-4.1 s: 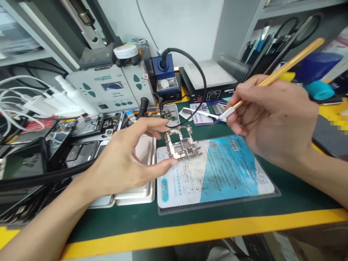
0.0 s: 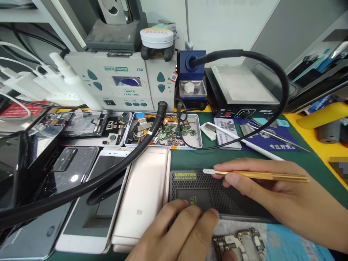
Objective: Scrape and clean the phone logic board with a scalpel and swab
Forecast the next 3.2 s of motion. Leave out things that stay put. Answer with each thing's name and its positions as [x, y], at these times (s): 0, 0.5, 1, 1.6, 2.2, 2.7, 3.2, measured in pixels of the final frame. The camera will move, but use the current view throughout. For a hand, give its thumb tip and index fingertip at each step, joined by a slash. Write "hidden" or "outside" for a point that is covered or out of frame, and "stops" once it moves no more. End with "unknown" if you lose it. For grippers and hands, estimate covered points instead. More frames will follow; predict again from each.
gold-handled scalpel: [254, 175] [277, 157] [270, 165] [246, 167] [245, 167] [246, 168] [279, 176]
blue and white printed plate: hidden hidden [254, 241] [248, 231] stops
right hand: [223, 173]/[213, 170] [247, 153]/[234, 156] [240, 169]/[231, 167] [224, 170]/[214, 166] [225, 170]/[216, 169] [225, 171]/[216, 170] [246, 179]/[236, 174]

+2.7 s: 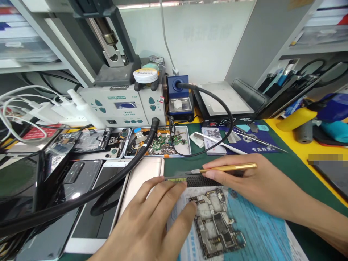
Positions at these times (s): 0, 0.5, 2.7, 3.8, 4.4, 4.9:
gold-handled scalpel: [222, 169] [240, 171] [281, 154] [279, 171] [276, 176] [276, 168]
left hand: outside/[194, 208] [170, 204]/[179, 192] unknown
right hand: [205, 172]/[200, 172] [216, 176]/[212, 174] [278, 148]/[273, 152] [254, 177]/[255, 178] [252, 180]/[255, 181] [252, 173]/[253, 175]

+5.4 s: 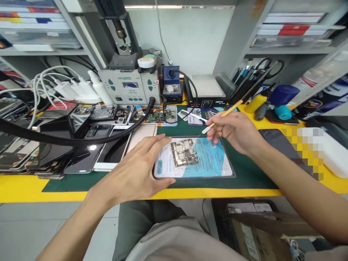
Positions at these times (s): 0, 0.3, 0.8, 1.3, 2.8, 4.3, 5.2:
gold-handled scalpel: [222, 117] [225, 115] [225, 115] [220, 120] [223, 131] [216, 136] [219, 145]
left hand: [170, 178]/[171, 139] [171, 170]/[171, 132] [178, 165]/[175, 138] [188, 154]/[188, 138] [182, 157]/[181, 140] [186, 159]/[178, 151] [184, 157]/[177, 150]
right hand: [210, 120]/[208, 126] [212, 118]/[210, 125] [207, 122]/[211, 127] [205, 127]/[203, 131] [199, 143]/[197, 140] [197, 144]/[192, 145] [198, 149]/[191, 148]

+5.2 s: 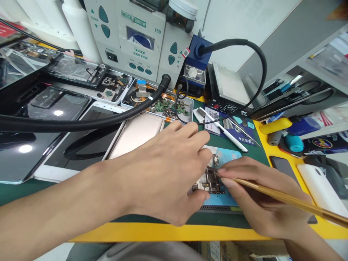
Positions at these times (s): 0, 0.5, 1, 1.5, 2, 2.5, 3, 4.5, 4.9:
gold-handled scalpel: [283, 197] [286, 190] [271, 150] [258, 140] [251, 136] [253, 138] [250, 136] [288, 175] [291, 227]
right hand: [226, 179]/[220, 178] [225, 178]/[220, 177] [220, 163]/[217, 166] [219, 162]/[217, 166] [222, 154]/[221, 150] [221, 157]/[224, 157] [220, 157]/[220, 157] [220, 175]/[215, 174] [225, 185]/[214, 182]

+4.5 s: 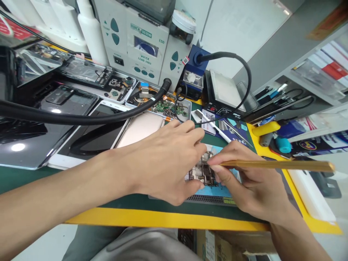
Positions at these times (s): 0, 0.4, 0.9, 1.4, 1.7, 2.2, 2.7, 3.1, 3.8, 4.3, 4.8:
phone logic board: [203, 170] [203, 170] [203, 170] [203, 170] [203, 170] [203, 170] [203, 170] [203, 170] [205, 171] [216, 171] [216, 172]
gold-handled scalpel: [269, 165] [271, 207] [237, 212] [269, 191] [265, 151] [231, 129] [236, 132] [256, 147] [259, 137] [285, 122] [300, 134]
left hand: [201, 182]/[193, 164] [201, 182]/[192, 165] [201, 177]/[192, 164] [202, 181]/[193, 164] [201, 182]/[192, 164] [202, 183]/[194, 158] [203, 183]/[194, 159] [202, 184]/[191, 163] [201, 182]/[196, 159] [202, 175]/[210, 160] [201, 178]/[212, 160]
right hand: [214, 167]/[209, 166] [219, 177]/[209, 173] [226, 191]/[203, 178] [218, 175]/[209, 172] [216, 163]/[211, 164] [204, 157]/[211, 158] [206, 155]/[208, 158] [211, 161]/[209, 163] [217, 159]/[215, 153] [239, 149]/[234, 144] [234, 160]/[230, 157]

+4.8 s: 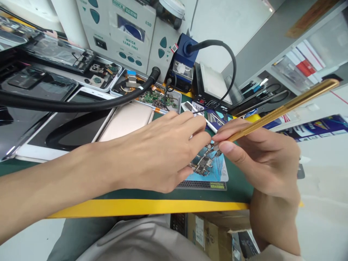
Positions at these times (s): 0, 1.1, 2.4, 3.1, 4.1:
phone logic board: [203, 159] [203, 160] [200, 129] [197, 131] [193, 133]
gold-handled scalpel: [275, 115] [267, 118] [238, 126] [234, 130] [227, 135]
left hand: [190, 164]/[200, 147] [189, 164]/[197, 148] [213, 129]/[198, 131] [206, 135]/[198, 133] [199, 136]/[192, 133]
right hand: [219, 145]/[215, 141] [218, 148]/[214, 146] [210, 135]/[203, 144] [209, 137]/[203, 148] [204, 136]/[199, 150]

